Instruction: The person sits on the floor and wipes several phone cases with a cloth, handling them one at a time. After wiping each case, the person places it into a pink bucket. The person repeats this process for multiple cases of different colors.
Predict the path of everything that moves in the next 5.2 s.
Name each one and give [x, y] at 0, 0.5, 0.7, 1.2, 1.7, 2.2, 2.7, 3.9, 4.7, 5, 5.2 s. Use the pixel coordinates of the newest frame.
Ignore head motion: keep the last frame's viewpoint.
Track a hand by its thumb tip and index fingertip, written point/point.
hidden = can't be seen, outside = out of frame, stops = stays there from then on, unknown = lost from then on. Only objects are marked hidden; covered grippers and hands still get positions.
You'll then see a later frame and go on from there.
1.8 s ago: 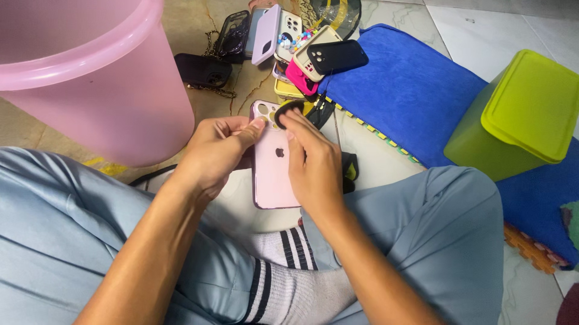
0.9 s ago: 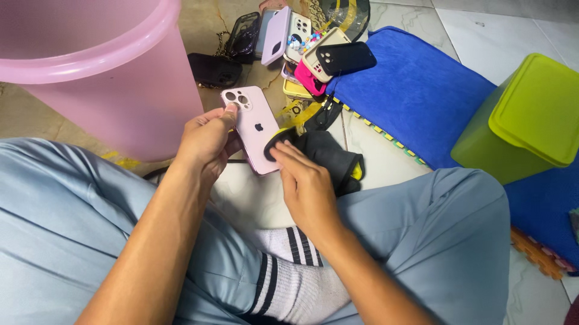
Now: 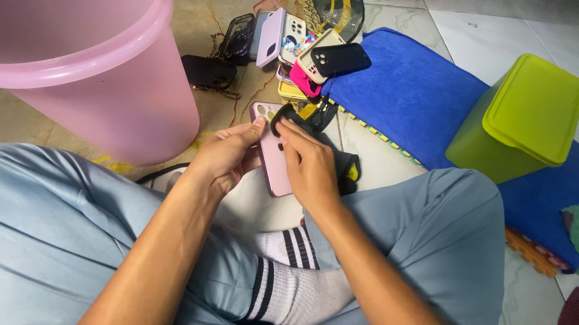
light pink phone case with Apple logo: [273, 149] [283, 161] [284, 151] [275, 150] [269, 149] [258, 152] [236, 136] [266, 105] [273, 114] [246, 108] [266, 118]
gray and yellow cloth: [335, 158] [344, 165] [348, 170] [350, 168] [333, 153] [323, 153] [316, 162] [334, 160] [348, 164] [329, 157] [346, 172]
left hand: [259, 122]/[268, 128] [272, 133]/[279, 136] [265, 129]/[272, 135] [256, 125]/[264, 135] [247, 123]/[257, 129] [236, 124]/[246, 129] [207, 112]/[220, 114] [253, 108]/[260, 110] [267, 124]/[264, 125] [245, 117]/[240, 120] [268, 131]/[256, 133]
right hand: [288, 139]/[281, 124] [291, 139]/[283, 124] [301, 139]/[297, 125] [301, 142]/[301, 130] [296, 148]/[296, 136] [288, 161]/[287, 148] [274, 174]/[273, 160] [304, 147]/[303, 129] [303, 127]/[300, 111] [290, 148]/[287, 132] [295, 125]/[288, 116]

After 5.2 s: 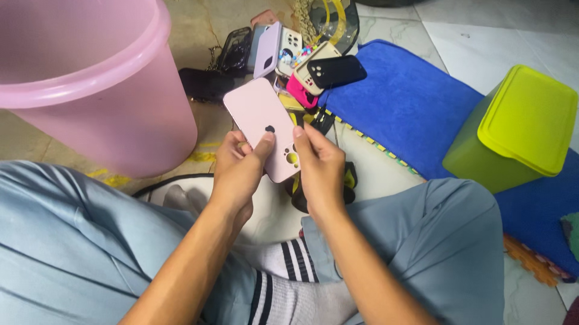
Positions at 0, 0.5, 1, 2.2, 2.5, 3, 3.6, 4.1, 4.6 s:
light pink phone case with Apple logo: [265, 129] [254, 122] [305, 191] [293, 159] [302, 157] [280, 174] [103, 67] [123, 99] [168, 133]
gray and yellow cloth: [346, 182] [332, 179] [328, 149] [319, 175] [322, 172] [311, 153] [248, 183] [209, 181] [218, 179]
pink plastic bucket: [95, 86] [95, 86] [95, 86] [95, 86] [95, 86] [95, 86] [95, 86] [107, 92] [130, 97]
left hand: [267, 141]/[255, 143] [256, 130]/[241, 124] [304, 185]/[306, 176] [281, 157]/[278, 138] [317, 170]/[290, 119] [267, 149]/[272, 142] [45, 44]/[66, 30] [97, 77]/[95, 71] [24, 78]/outside
right hand: [295, 136]/[287, 126] [284, 155]/[278, 143] [337, 141]/[336, 133] [328, 134]/[316, 122] [323, 134]/[316, 126] [286, 160]/[281, 148] [216, 84]/[221, 89] [174, 76]/[176, 63] [194, 76]/[185, 71]

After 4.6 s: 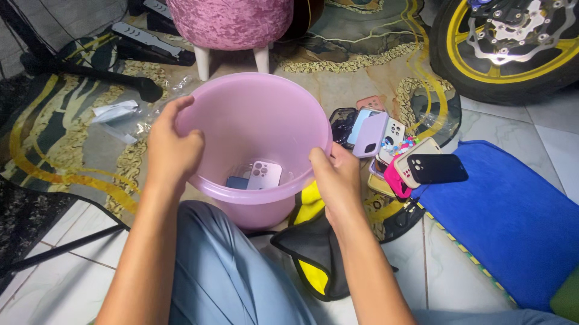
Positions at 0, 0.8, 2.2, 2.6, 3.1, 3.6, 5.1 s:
gray and yellow cloth: [312, 242] [342, 253] [370, 266] [361, 264] [375, 255] [348, 288] [361, 299]
black phone case with magenta lettered back: [437, 169] [437, 169] [431, 153] [434, 148] [368, 207] [367, 234] [356, 241]
pink plastic bucket: [253, 152] [234, 156] stops
left hand: [195, 134]/[190, 98] [183, 130]/[182, 102] [425, 163]/[404, 175] [413, 157]/[401, 154] [351, 198]/[351, 198] [359, 254]/[361, 232] [355, 236]/[367, 241]
right hand: [313, 150]/[305, 141] [357, 192]/[363, 171] [402, 243]/[398, 233] [393, 240]/[385, 243] [462, 234]/[444, 231] [381, 235]/[365, 228] [371, 263]/[375, 252]

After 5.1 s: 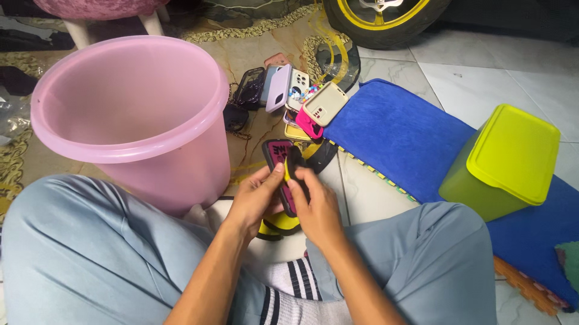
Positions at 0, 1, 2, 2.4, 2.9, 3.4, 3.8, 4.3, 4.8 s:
gray and yellow cloth: [288, 212] [289, 156] [294, 153] [287, 172] [294, 186] [293, 183] [304, 162] [300, 157] [299, 160]
black phone case with magenta lettered back: [281, 173] [284, 188] [282, 186] [268, 156] [271, 167] [273, 161] [285, 186] [284, 185] [286, 191]
left hand: [277, 165]/[289, 170] [278, 169]/[290, 174] [271, 164]/[284, 175] [255, 162]/[270, 169] [257, 161]/[269, 168] [261, 163]/[272, 168] [276, 169]/[285, 177] stops
right hand: [290, 181]/[293, 172] [290, 172]/[282, 149] [286, 168]/[286, 150] [271, 202]/[266, 184] [280, 221]/[279, 198] [270, 216]/[268, 196] [292, 176]/[296, 158] [288, 170]/[290, 153] [286, 175]/[285, 154]

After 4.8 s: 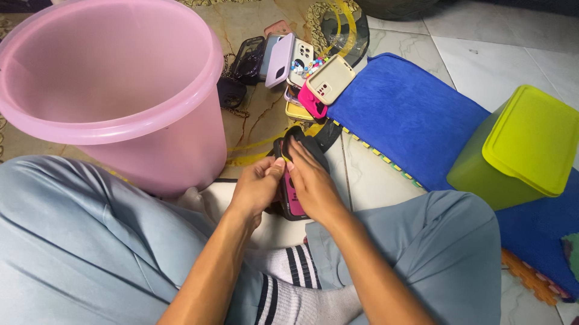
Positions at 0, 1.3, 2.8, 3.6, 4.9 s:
gray and yellow cloth: [306, 149] [299, 202] [311, 153] [308, 150] [307, 144]
black phone case with magenta lettered back: [290, 182] [288, 163] [286, 171] [284, 174] [280, 141]
left hand: [280, 158]/[290, 170] [264, 148]/[281, 156] [272, 153]/[284, 161] [275, 157]/[286, 166] [273, 138]/[274, 133]
right hand: [291, 165]/[290, 142] [308, 158]/[301, 148] [299, 175]/[295, 168] [294, 168]/[295, 160] [289, 161]/[284, 135]

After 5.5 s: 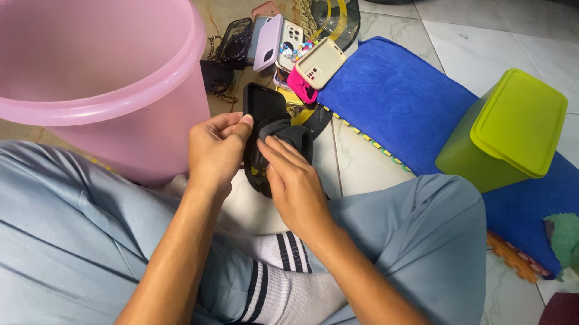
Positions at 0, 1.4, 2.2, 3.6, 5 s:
gray and yellow cloth: [291, 141] [289, 161] [293, 133] [290, 166] [289, 154]
black phone case with magenta lettered back: [265, 122] [267, 142] [269, 152] [269, 151] [267, 128]
left hand: [249, 118]/[250, 118] [248, 136]/[254, 138] [258, 137]/[264, 135] [251, 141]/[260, 136] [266, 148]/[270, 137]
right hand: [274, 165]/[264, 142] [279, 190]/[264, 175] [278, 145]/[269, 127] [295, 154]/[286, 156] [269, 178]/[264, 166]

